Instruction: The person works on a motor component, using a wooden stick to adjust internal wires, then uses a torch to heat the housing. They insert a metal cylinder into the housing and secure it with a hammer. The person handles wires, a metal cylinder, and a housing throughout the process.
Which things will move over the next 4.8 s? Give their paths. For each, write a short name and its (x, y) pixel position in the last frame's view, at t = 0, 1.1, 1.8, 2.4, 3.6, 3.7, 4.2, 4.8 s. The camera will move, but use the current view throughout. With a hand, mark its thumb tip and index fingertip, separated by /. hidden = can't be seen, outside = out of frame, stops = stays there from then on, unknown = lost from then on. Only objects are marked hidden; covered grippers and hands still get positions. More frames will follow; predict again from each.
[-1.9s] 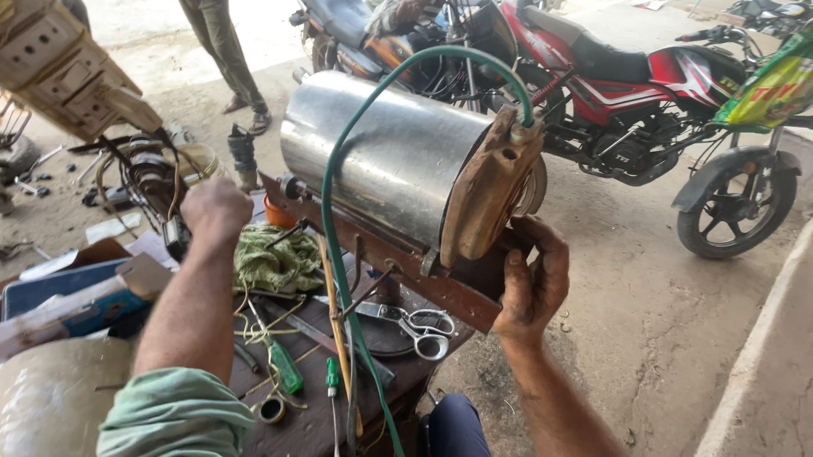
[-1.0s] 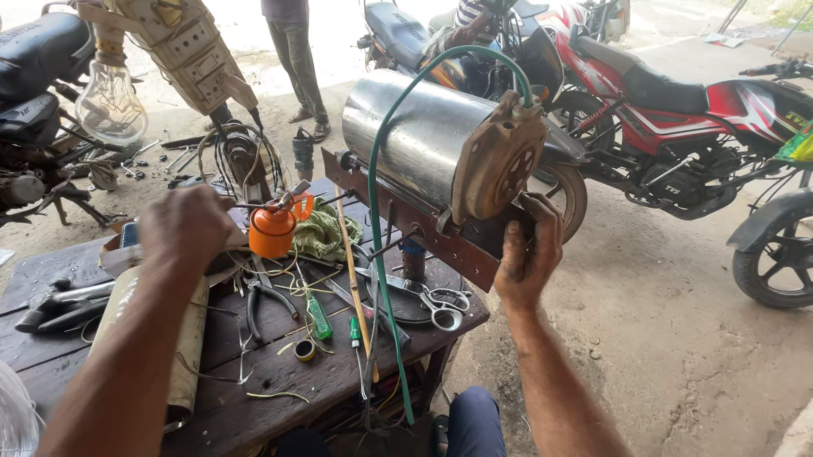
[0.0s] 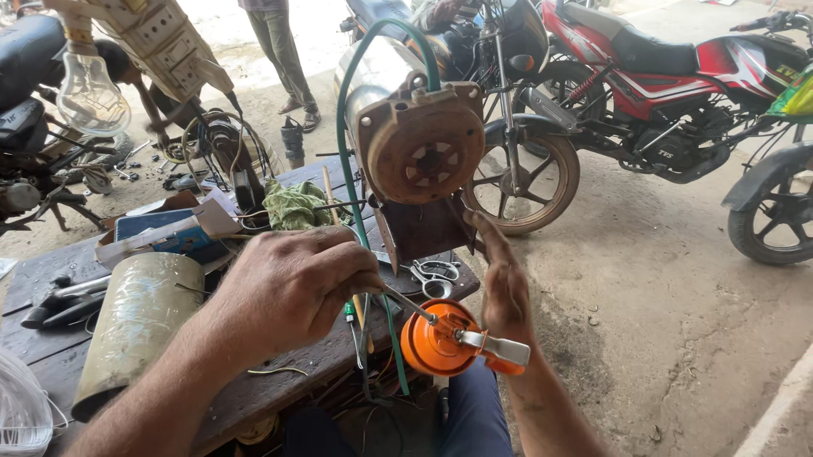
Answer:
orange oil can: (441, 338) (501, 314) (503, 292) (476, 302) (448, 295) stops
rusty swivel cradle stand: (422, 228) (449, 223) stops
left hand: (371, 283)/(367, 274) (487, 273)/(503, 242) (475, 262)/(479, 240) (458, 276)/(474, 251) (447, 227)/(426, 177) (445, 227)/(424, 171) (448, 213)/(431, 170) (450, 211)/(429, 167)
right hand: (511, 273)/(479, 223) (562, 369)/(555, 331) (525, 351)/(546, 319) (492, 356)/(498, 315) (440, 361)/(440, 337) (442, 358)/(443, 338) (460, 359)/(458, 333) (463, 359)/(455, 331)

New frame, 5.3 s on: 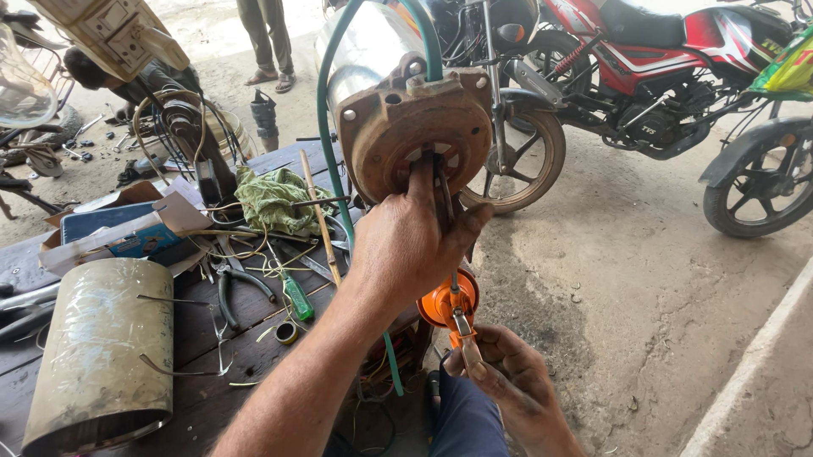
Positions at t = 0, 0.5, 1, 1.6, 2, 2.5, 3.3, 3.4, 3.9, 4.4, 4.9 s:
orange oil can: (450, 300) (448, 330) (473, 331) (467, 328) (480, 286) (496, 316) (474, 331) (478, 331) (518, 350) (490, 348) (464, 342)
left hand: (483, 214)/(414, 151) (500, 235)/(418, 155) (443, 224)/(408, 175) (355, 204)/(344, 178) (450, 270)/(390, 186) (483, 162)/(443, 123) (515, 211)/(436, 146) (509, 213)/(441, 138) (516, 199)/(454, 140) (531, 191)/(455, 128) (415, 245)/(402, 161)
right hand: (477, 366)/(464, 330) (509, 389)/(488, 362) (528, 355)/(515, 349) (514, 338)/(503, 334) (529, 307)/(516, 299) (531, 334)/(521, 327) (529, 348)/(519, 337) (529, 348)/(519, 337) (556, 370)/(542, 359) (541, 370)/(528, 358) (514, 362)/(502, 353)

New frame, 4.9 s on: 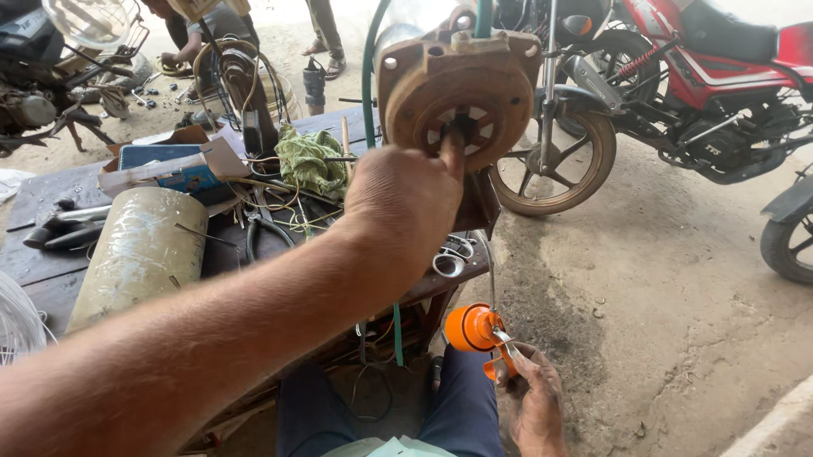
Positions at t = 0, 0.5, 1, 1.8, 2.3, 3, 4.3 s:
orange oil can: (474, 328) (497, 336) (473, 360) (272, 310) (263, 263) hidden hidden
steel motor housing with rusty end cap and green cable: (451, 83) (451, 83) (451, 83) (451, 83) (451, 83) (451, 83) (462, 56)
light green rag: (310, 163) (310, 163) (310, 163) (310, 163) (310, 163) (314, 135) (361, 213)
left hand: (440, 216)/(440, 131) (387, 182)/(378, 151) (424, 206)/(426, 174) (271, 200)/(218, 139) (339, 152)/(302, 108) (297, 104)/(302, 129) outside
right hand: (520, 355)/(510, 345) (542, 373)/(530, 355) (540, 405)/(518, 373) (319, 335)/(329, 297) (262, 295)/(279, 242) (410, 350)/(409, 332) (541, 111)/(621, 19)

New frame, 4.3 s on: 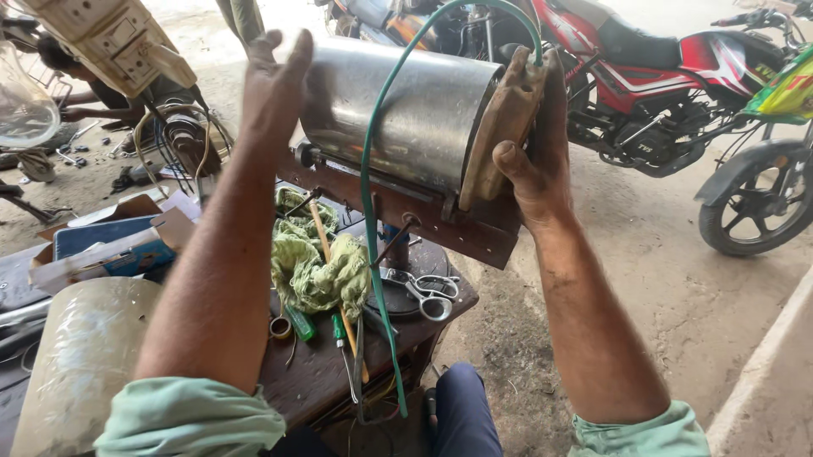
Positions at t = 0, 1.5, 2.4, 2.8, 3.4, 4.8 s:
steel motor housing with rusty end cap and green cable: (419, 117) (393, 109) (462, 115) (452, 117) (446, 152) (317, 169)
left hand: (306, 41)/(288, 41) (330, 73)/(339, 61) (382, 86)/(380, 65) (385, 93)/(377, 65) (337, 132)/(300, 92) (4, 288)/outside
right hand: (505, 163)/(562, 66) (526, 124)/(549, 44) (651, 113)/(592, 66) (664, 104)/(600, 63) (608, 112)/(576, 97) (457, 403)/(459, 389)

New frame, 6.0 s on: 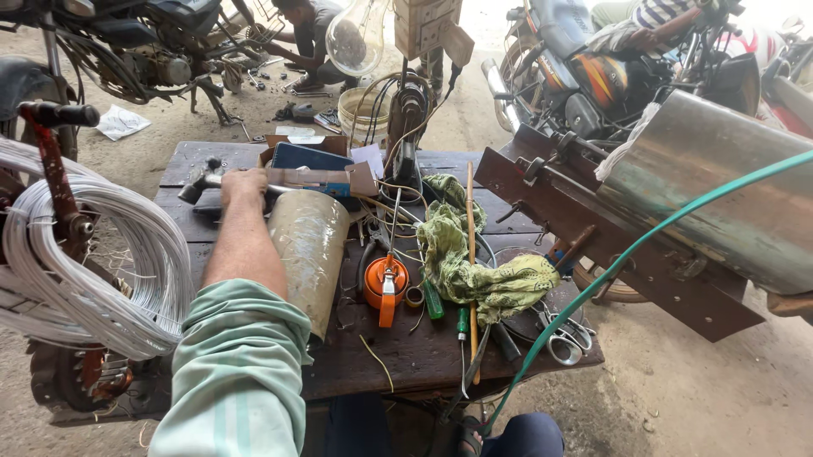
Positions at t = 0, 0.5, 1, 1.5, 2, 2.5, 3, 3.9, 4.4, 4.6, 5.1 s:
steel motor housing with rusty end cap and green cable: (724, 190) (724, 190) (724, 190) (724, 190) outside (807, 211) outside (808, 193) (800, 195) (810, 196) (802, 197)
ball-peen hammer: (231, 183) (210, 80) (315, 239) (682, 387) outside (805, 360) outside outside outside outside outside
left hand: (263, 172)/(250, 172) (258, 80)/(257, 68) (384, 238)/(388, 234) outside outside outside outside outside outside outside outside

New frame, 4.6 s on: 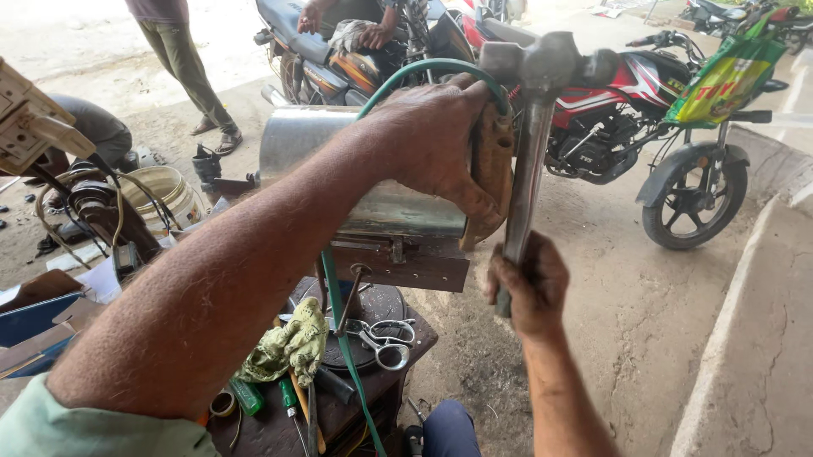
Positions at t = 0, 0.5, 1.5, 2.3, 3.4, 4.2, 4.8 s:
steel motor housing with rusty end cap and green cable: (381, 178) (375, 177) (371, 179) (370, 172) (363, 174) stops
ball-peen hammer: (531, 146) (586, 253) (541, 273) (554, 187) (540, 207) (496, 283) (576, 232)
left hand: (487, 229)/(485, 101) (480, 233)/(474, 102) (470, 238)/(493, 78) (468, 234)/(486, 78) (458, 237)/(473, 99) (453, 235)/(471, 101) (456, 236)/(468, 104)
right hand: (497, 253)/(500, 233) (526, 270)/(538, 255) (503, 293)/(513, 280) (508, 212)/(518, 199) (498, 242)/(509, 234) (471, 305)/(479, 301) (513, 252)/(520, 249)

